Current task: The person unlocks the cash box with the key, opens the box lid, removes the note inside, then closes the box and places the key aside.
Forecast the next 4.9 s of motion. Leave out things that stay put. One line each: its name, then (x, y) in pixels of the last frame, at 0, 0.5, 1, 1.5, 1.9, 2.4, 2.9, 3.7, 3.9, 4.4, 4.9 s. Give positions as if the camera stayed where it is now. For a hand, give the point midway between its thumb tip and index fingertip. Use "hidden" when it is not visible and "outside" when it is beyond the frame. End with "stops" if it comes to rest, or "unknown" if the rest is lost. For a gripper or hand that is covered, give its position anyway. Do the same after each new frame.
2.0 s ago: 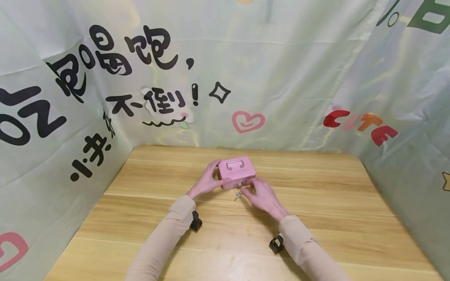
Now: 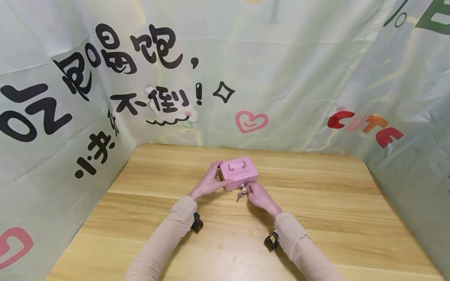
pink cash box: (239, 173) (239, 173) (238, 178) (237, 186) (236, 187) (237, 187) (237, 187) (237, 185) stops
silver keys on a ring: (243, 192) (236, 211) stops
right hand: (251, 193) (253, 192) (258, 185) (255, 187) (256, 188) (257, 186) (259, 178) (259, 172) (258, 173) (258, 175) (257, 179)

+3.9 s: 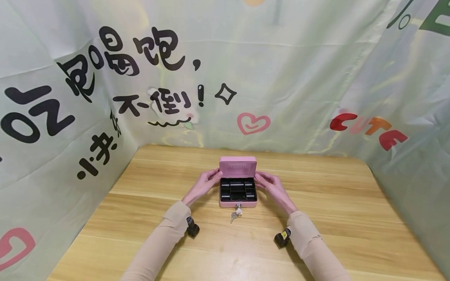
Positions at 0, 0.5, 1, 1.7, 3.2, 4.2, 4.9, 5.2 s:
left hand: (225, 172) (227, 178) (229, 187) stops
right hand: (260, 175) (260, 177) (258, 181) (248, 185) (238, 194) (239, 194) (240, 190) (244, 188)

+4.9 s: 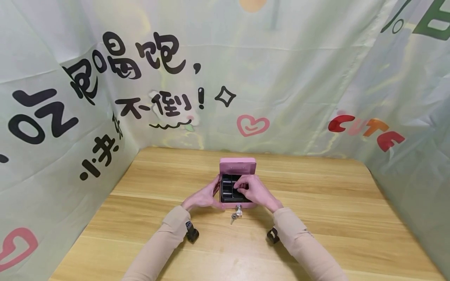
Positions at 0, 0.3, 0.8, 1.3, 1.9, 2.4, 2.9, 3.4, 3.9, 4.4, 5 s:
black coin tray: (236, 187) (240, 185) (255, 184) (275, 183) (281, 179) stops
right hand: (240, 190) (243, 189) (259, 188) (278, 187) (285, 182) (283, 183) (282, 183) (281, 183) (274, 183) (254, 189) (241, 193)

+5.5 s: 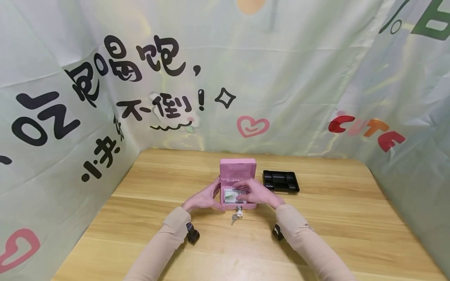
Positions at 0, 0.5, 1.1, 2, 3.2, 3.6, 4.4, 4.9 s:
folded green banknote: (234, 197) (234, 196) (235, 196) (236, 196) (246, 189) (257, 190) (276, 198) (281, 208)
right hand: (238, 195) (238, 194) (238, 195) (239, 193) (254, 184) (265, 186) (286, 195) (291, 202)

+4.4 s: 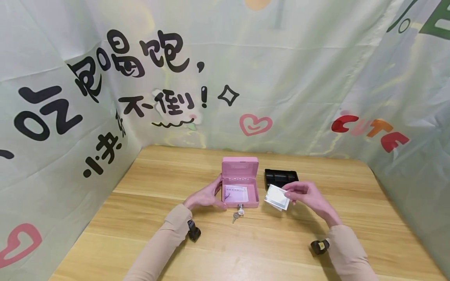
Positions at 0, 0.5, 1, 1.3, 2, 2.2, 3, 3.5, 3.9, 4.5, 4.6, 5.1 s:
folded green banknote: (278, 197) (283, 207) (279, 206) stops
right hand: (288, 194) (293, 202) (288, 200) (286, 199) (283, 200) (283, 201) (283, 202) (284, 199) (284, 196) (276, 194) (273, 194) (257, 195)

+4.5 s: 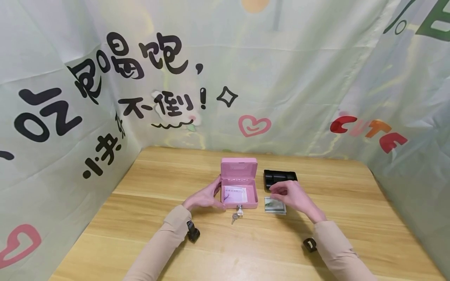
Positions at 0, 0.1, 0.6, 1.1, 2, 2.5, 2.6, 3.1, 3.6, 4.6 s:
folded purple banknote: (235, 194) (235, 194) (235, 194) (235, 194) (235, 195) (235, 195) (235, 195) (235, 195) (236, 193) (247, 186)
right hand: (274, 195) (272, 195) (256, 196) (242, 198) (241, 196) (242, 194) (243, 193) (244, 192) (247, 188) (262, 182)

